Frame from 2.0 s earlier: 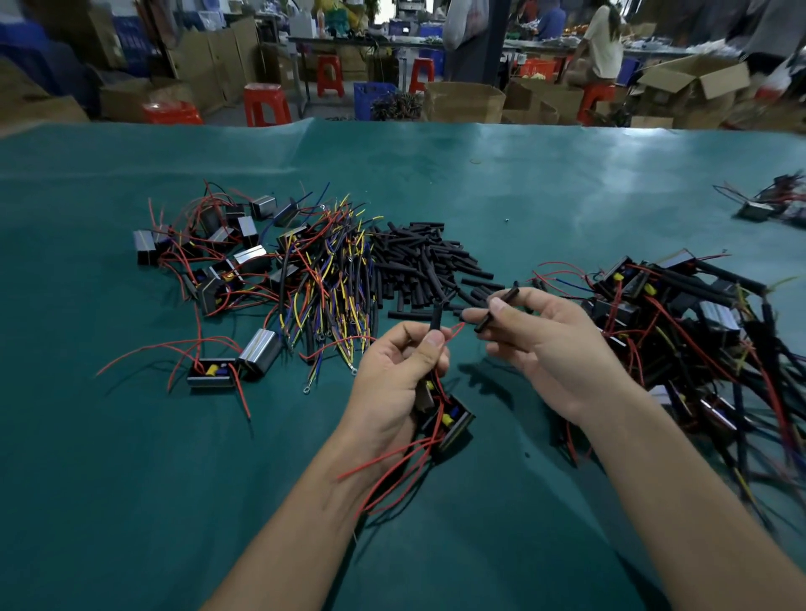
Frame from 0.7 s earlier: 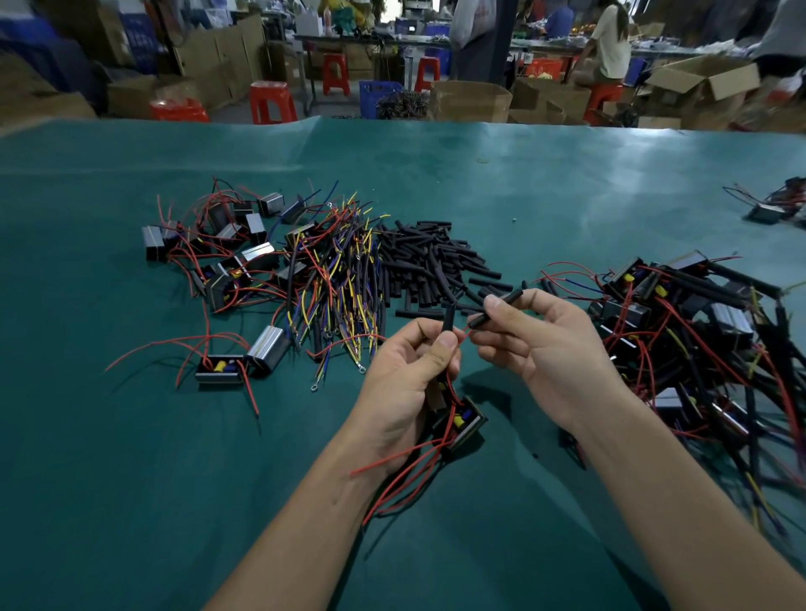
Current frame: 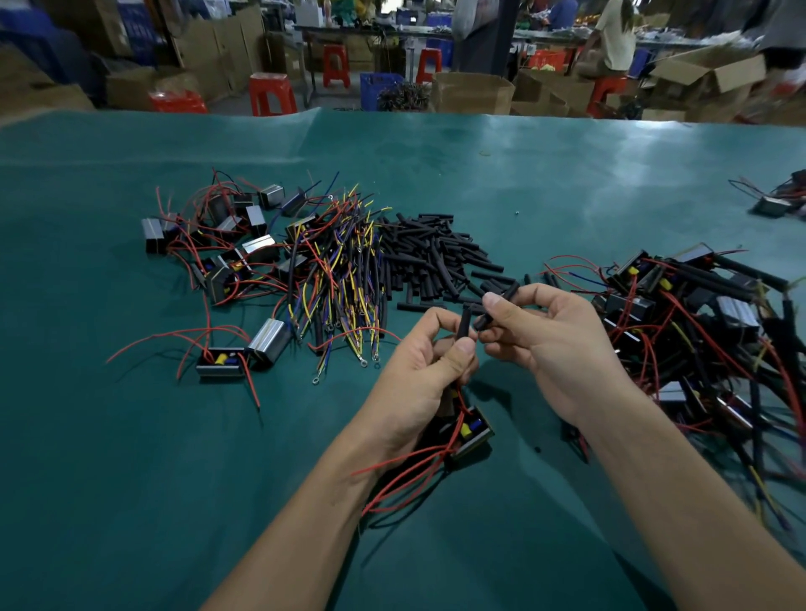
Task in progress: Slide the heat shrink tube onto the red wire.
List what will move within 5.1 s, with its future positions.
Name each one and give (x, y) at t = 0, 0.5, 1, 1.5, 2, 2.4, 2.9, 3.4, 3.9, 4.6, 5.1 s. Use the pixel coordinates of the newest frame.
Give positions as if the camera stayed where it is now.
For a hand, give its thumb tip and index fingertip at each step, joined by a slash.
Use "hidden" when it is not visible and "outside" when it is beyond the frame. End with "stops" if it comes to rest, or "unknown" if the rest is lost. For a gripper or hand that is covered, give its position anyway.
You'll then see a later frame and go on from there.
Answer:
black heat shrink tube: (496, 306) (481, 321) (485, 338) (479, 344) (478, 342) (482, 342) (490, 344) (478, 342) (486, 344) stops
left hand: (467, 343)/(469, 340) (471, 344)/(463, 332) (473, 374)/(469, 352) (474, 363)/(471, 351) (480, 350)/(474, 356) (481, 354)/(480, 358) (488, 355)/(487, 360) (473, 350)/(470, 359) (480, 355)/(477, 361) (476, 351)/(469, 363) (473, 337)/(484, 342)
right hand: (485, 295)/(503, 307) (458, 338)/(471, 334) (455, 359)/(478, 368) (487, 327)/(491, 322) (483, 333)/(489, 331) (490, 327)/(499, 336) (501, 323)/(515, 336) (488, 330)/(487, 332) (498, 327)/(495, 330) (492, 319)/(491, 328) (492, 319)/(492, 327)

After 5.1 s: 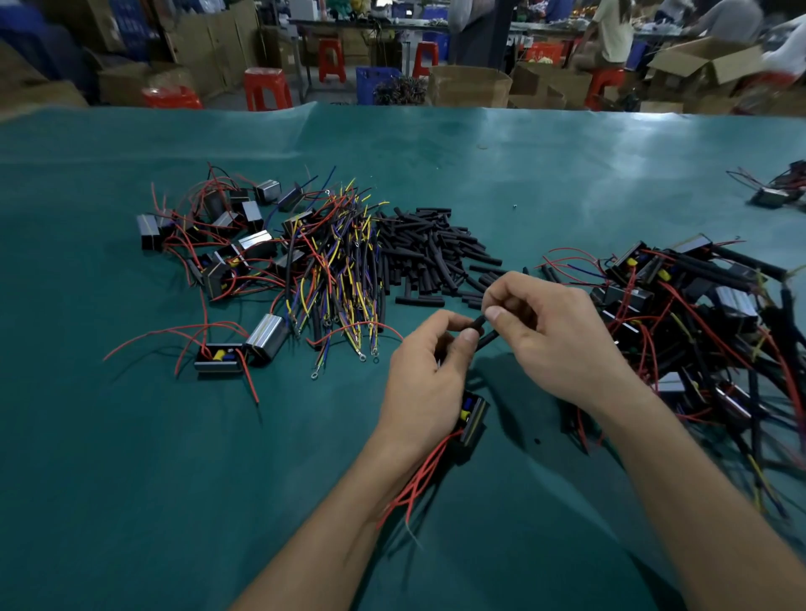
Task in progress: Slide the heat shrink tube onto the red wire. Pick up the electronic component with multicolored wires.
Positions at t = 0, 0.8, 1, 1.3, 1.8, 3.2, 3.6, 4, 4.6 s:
black heat shrink tube: (485, 340) (482, 336) (485, 335) (482, 336) hidden (479, 339) (480, 337) (471, 327) (466, 321)
black-sleeved cable with yellow and blue wires: hidden hidden hidden hidden hidden (566, 334) (567, 354) (540, 368) (471, 374)
left hand: (471, 330)/(482, 335) (466, 330)/(472, 344) (468, 329)/(471, 342) (463, 329)/(468, 337) (450, 350)/(468, 334) (463, 331)/(468, 347) (465, 331)/(474, 343) (453, 328)/(469, 332) (451, 328)/(475, 337)
right hand: (490, 311)/(490, 320) (493, 315)/(503, 332) (497, 316)/(506, 329) (413, 268)/(412, 275) (356, 270)/(376, 269) (549, 306)/(521, 267) (530, 292)/(525, 289) (528, 314)/(507, 286) (484, 318)/(483, 320)

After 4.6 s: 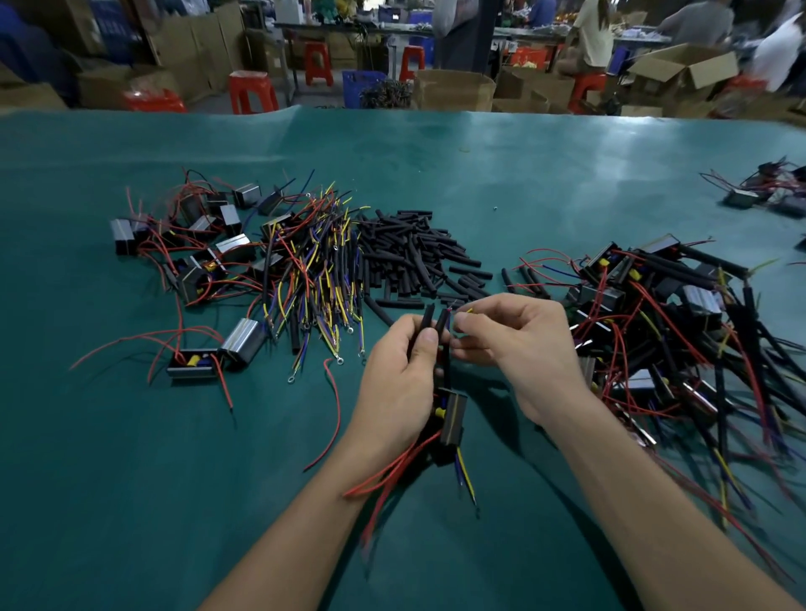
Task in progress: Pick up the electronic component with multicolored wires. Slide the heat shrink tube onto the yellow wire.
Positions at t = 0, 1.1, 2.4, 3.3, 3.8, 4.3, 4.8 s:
black heat shrink tube: (441, 322) (455, 337) (456, 340) (452, 337) (450, 336) (447, 332) (445, 331)
black-sleeved cable with yellow and blue wires: (447, 375) (435, 399) stops
left hand: (427, 330)/(450, 338) (443, 342)/(465, 343) (445, 345)/(465, 348) (438, 340)/(459, 346) (436, 341)/(455, 344) stops
right hand: (459, 319)/(458, 322) (465, 326)/(467, 327) (470, 328)/(469, 332) (467, 329)/(475, 332) (465, 326)/(474, 332) (470, 332)/(475, 338) (466, 324)/(469, 326)

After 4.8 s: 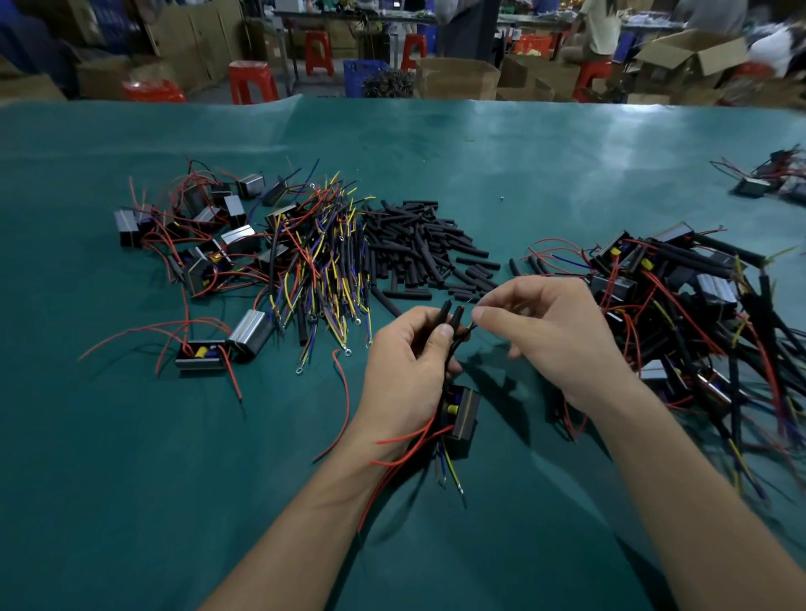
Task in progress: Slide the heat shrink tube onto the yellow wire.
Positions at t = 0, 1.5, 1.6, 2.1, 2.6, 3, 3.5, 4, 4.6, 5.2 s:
black heat shrink tube: (455, 321) (447, 333) (444, 333) (446, 336) (460, 336) (446, 336) (441, 333) (440, 329) (439, 327) (435, 316)
black-sleeved cable with yellow and blue wires: (442, 393) (438, 467) (438, 467) (430, 476) (432, 483) (430, 477) (426, 476) (424, 470) (422, 469) (443, 349)
left hand: (441, 327)/(460, 329) (455, 335)/(465, 326) (449, 337)/(462, 326) (457, 334)/(461, 328) (458, 338)/(468, 329) (454, 335)/(461, 329) (452, 332)/(456, 326) (450, 332)/(454, 323) (450, 328)/(454, 321) (433, 316)/(441, 302)
right hand: (475, 315)/(479, 317) (464, 325)/(469, 318) (461, 327)/(469, 326) (466, 329)/(470, 335) (470, 342)/(476, 355) (480, 326)/(472, 322) (462, 329)/(464, 331) (486, 325)/(465, 321) (472, 327)/(463, 309) (465, 316)/(462, 314)

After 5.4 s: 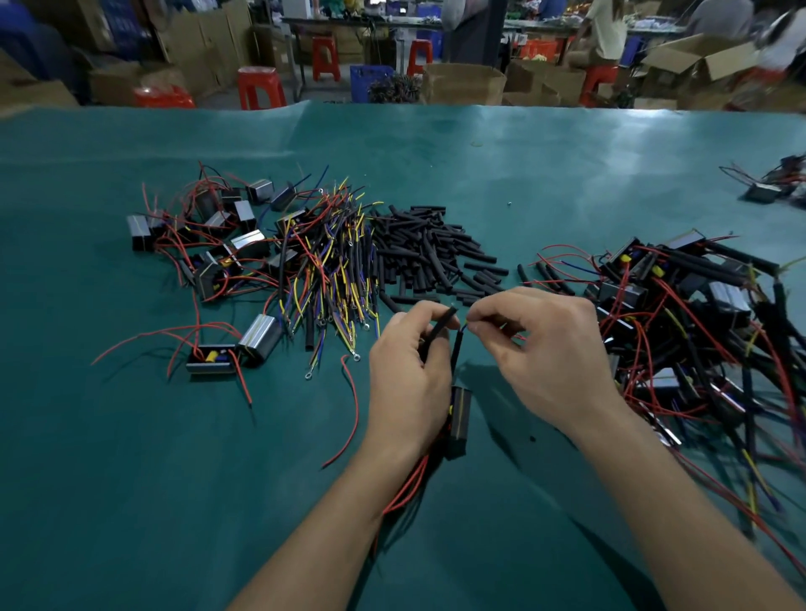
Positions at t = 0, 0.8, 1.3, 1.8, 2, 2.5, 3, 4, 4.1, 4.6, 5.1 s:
black electronic module with red wires: (458, 416) (462, 427) (459, 424) (472, 431) (469, 432) (468, 431) (464, 430) (459, 425) (458, 424) (460, 434) (453, 427)
black heat shrink tube: (440, 326) (451, 329) hidden hidden hidden hidden hidden (442, 344) (441, 344) (452, 354) (440, 347)
black-sleeved cable with yellow and blue wires: (456, 357) (462, 360) (466, 362) (466, 379) (461, 380) (460, 380) (458, 387) (422, 485) (421, 486) (417, 500) (416, 492)
left hand: (440, 331)/(460, 322) (457, 323)/(461, 349) (463, 324)/(469, 322) (465, 329)/(469, 322) (457, 327)/(461, 324) (461, 330)/(465, 324) (466, 333)/(469, 326) (457, 336)/(463, 334) (457, 336)/(464, 332) (466, 348)/(468, 343) (457, 342)/(462, 337)
right hand: (476, 322)/(471, 317) (475, 318)/(470, 316) (482, 318)/(475, 323) (479, 317)/(475, 324) (477, 328)/(479, 311) (469, 331)/(468, 311) (471, 327)/(468, 327) (470, 330)/(466, 319) (470, 329)/(463, 322) (481, 339)/(497, 363) (461, 339)/(460, 335)

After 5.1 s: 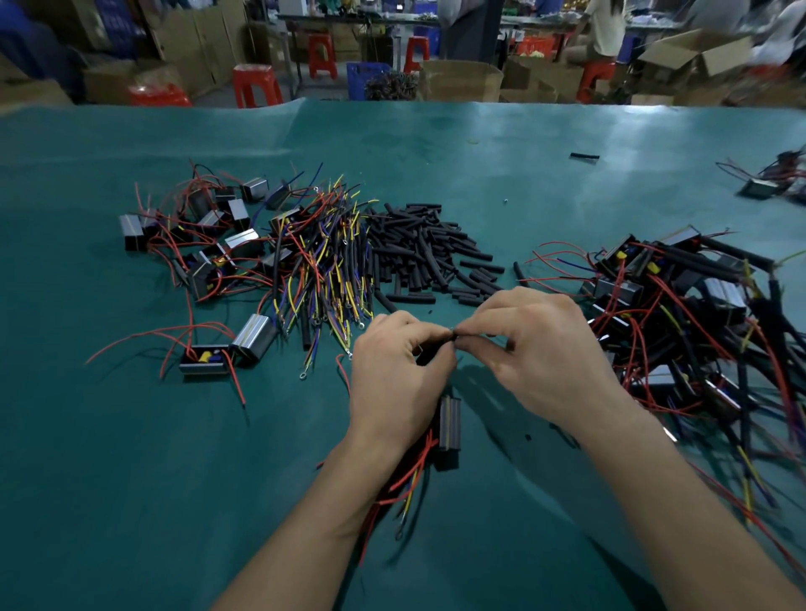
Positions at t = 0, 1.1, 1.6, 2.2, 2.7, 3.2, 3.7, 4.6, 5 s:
black electronic module with red wires: (448, 426) (448, 413) (443, 418) (431, 424) (430, 429) (426, 435) (430, 432) (431, 411) (434, 415)
black heat shrink tube: (435, 345) (447, 333) (445, 331) (446, 353) (437, 359) (439, 361) (453, 353) (465, 346) (456, 350)
black-sleeved cable with yellow and blue wires: (411, 491) (465, 359) (539, 392) (568, 396) (564, 392) (557, 399) (564, 398) (580, 390) (586, 408)
left hand: (452, 340)/(457, 336) (449, 338)/(455, 318) (447, 336)/(456, 320) (463, 355)/(478, 339) (463, 357)/(475, 343) (460, 359)/(472, 347) (458, 362)/(456, 332) (441, 356)/(450, 342) (448, 359)/(460, 348)
right hand: (456, 338)/(455, 333) (458, 311)/(473, 322) (469, 326)/(464, 324) (474, 352)/(480, 346) (475, 358)/(486, 341) (468, 366)/(484, 346) (470, 354)/(484, 346) (488, 348)/(503, 334) (469, 343)/(480, 355)

